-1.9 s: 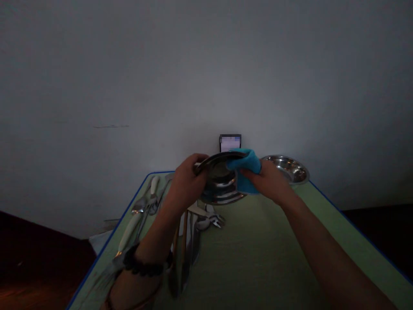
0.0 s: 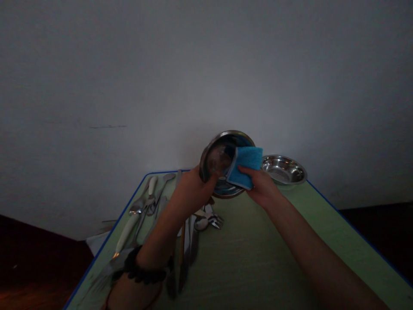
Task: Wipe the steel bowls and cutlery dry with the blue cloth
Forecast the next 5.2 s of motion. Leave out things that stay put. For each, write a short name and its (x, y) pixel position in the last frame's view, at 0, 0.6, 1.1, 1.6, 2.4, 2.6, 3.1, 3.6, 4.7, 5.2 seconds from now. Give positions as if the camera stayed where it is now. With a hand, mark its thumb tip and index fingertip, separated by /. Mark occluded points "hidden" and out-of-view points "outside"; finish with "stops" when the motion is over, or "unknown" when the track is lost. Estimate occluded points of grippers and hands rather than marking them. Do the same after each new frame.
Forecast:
steel bowl: (227, 164) (230, 178) (220, 163) (220, 157) (211, 182) (213, 185) (210, 183) (225, 172) (213, 182) (213, 209)
blue cloth: (245, 166) (243, 150) (252, 155) (242, 161) (241, 185) (242, 186) (225, 205) (274, 178) (256, 191) (247, 202)
left hand: (222, 172)/(217, 181) (213, 171)/(212, 185) (210, 167)/(215, 173) (211, 164)/(203, 152) (170, 152)/(182, 180) (177, 150)/(188, 176) (194, 152)/(190, 184) (192, 147)/(200, 168) (194, 152)/(190, 173) (222, 169)/(223, 188)
right hand: (238, 165)/(237, 161) (243, 162)/(241, 154) (243, 156)/(243, 155) (238, 166)/(236, 163) (256, 176)/(234, 166) (250, 186)/(238, 177) (227, 185)/(230, 189) (257, 153)/(249, 163) (247, 161)/(247, 176) (237, 166)/(237, 180)

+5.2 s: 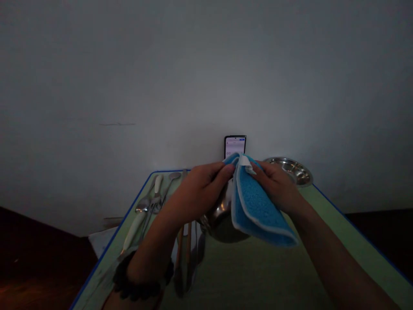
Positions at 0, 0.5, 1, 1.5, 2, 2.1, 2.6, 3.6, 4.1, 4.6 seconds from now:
steel bowl: (225, 209) (239, 173) (238, 172) (237, 171) (231, 152) (242, 155) (248, 172) (227, 187) (221, 169) (219, 167)
blue cloth: (257, 203) (272, 168) (228, 185) (251, 167) (248, 175) (262, 174) (281, 177) (253, 196) (245, 174) (239, 166)
left hand: (234, 170)/(234, 189) (221, 151)/(220, 174) (223, 160)/(230, 171) (222, 158)/(222, 180) (223, 159)/(225, 174) (237, 165)/(233, 182) (246, 205)/(234, 200) (226, 180)/(213, 200) (211, 170)/(213, 161) (202, 169)/(209, 160)
right hand: (247, 168)/(247, 182) (265, 151)/(249, 151) (235, 172)/(227, 151) (257, 156)/(247, 146) (236, 167)/(228, 164) (253, 158)/(240, 157) (269, 144)/(247, 156) (239, 179)/(235, 162) (247, 172)/(247, 150) (247, 163)/(248, 154)

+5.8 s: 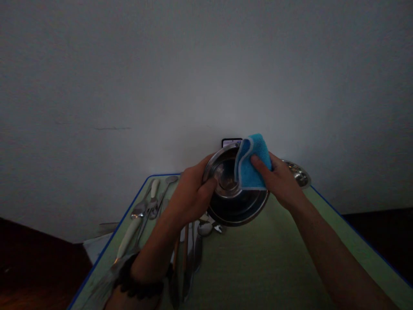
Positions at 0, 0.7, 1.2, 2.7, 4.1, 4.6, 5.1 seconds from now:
steel bowl: (235, 184) (232, 188) (230, 195) (247, 173) (239, 189) (242, 184) (231, 150)
blue cloth: (252, 162) (246, 168) (241, 171) (265, 150) (244, 170) (248, 163) (249, 165)
left hand: (215, 178)/(228, 156) (215, 182)/(221, 174) (218, 182)/(227, 178) (230, 163)/(233, 163) (223, 175)/(235, 168) (233, 167)/(244, 158) (214, 147)/(209, 131)
right hand: (254, 160)/(249, 160) (251, 176)/(241, 164) (239, 173)/(241, 173) (264, 157)/(259, 153) (251, 176)/(240, 170) (252, 168)/(249, 168) (240, 165)/(235, 163)

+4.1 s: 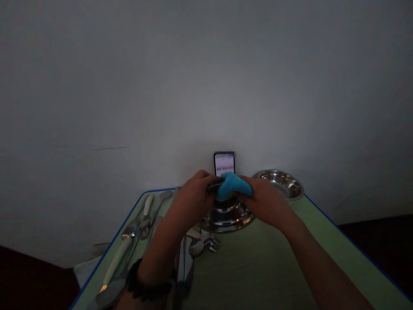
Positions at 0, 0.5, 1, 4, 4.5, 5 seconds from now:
steel bowl: (228, 205) (231, 201) (218, 168) (213, 172) (206, 173) (223, 179)
blue cloth: (233, 185) (238, 178) (238, 180) (214, 189) (268, 158) (236, 172)
left hand: (212, 191)/(225, 183) (222, 183)/(232, 174) (201, 165)/(197, 150) (192, 160)/(192, 154) (190, 160)/(188, 149) (213, 163)/(210, 149)
right hand: (240, 191)/(229, 186) (242, 182)/(240, 183) (229, 181)/(225, 178) (217, 209)/(207, 188) (268, 166)/(268, 159) (219, 195)/(219, 172)

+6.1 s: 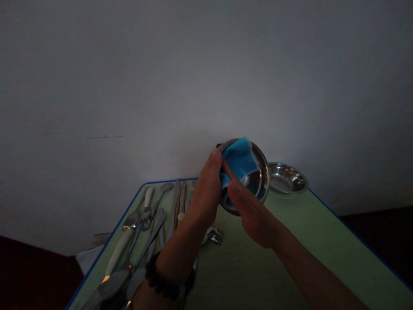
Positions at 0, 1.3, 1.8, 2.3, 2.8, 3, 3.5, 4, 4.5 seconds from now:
steel bowl: hidden (217, 168) (212, 165) (229, 170) (235, 180) (226, 187) (211, 185) (217, 173) (225, 154)
blue cloth: (239, 161) (234, 164) (227, 158) (271, 191) (276, 201) (268, 177) (229, 177) (241, 181) (235, 186)
right hand: (227, 188)/(221, 156) (246, 190)/(230, 180) (247, 188)/(227, 172) (247, 178)/(246, 176) (263, 155)/(258, 169) (276, 148)/(270, 164) (235, 187)/(219, 162) (244, 169)/(240, 147) (242, 169)/(250, 156)

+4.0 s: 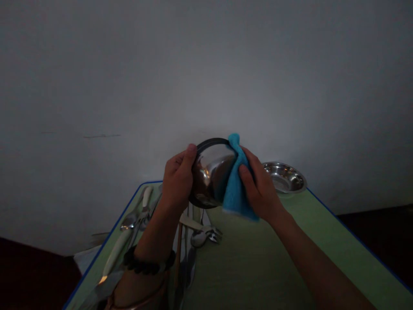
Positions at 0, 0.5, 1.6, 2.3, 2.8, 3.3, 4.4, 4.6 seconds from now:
steel bowl: (215, 173) (223, 155) (225, 174) (216, 166) (225, 163) (234, 156) (226, 174) (234, 168)
blue cloth: (239, 181) (233, 186) (255, 172) (239, 170) (254, 170) (254, 169) (250, 175) (248, 178)
left hand: (195, 146)/(199, 167) (198, 152)/(215, 167) (194, 147)/(206, 165) (193, 157)/(207, 146) (197, 154)/(214, 146) (216, 160)/(234, 169) (198, 155)/(210, 158) (216, 157)/(224, 183)
right hand: (241, 169)/(238, 147) (240, 169)/(248, 156) (256, 162)/(250, 142) (219, 192)/(236, 148) (239, 203)/(251, 138) (230, 179)/(255, 137) (238, 172)/(251, 141) (225, 183)/(247, 142)

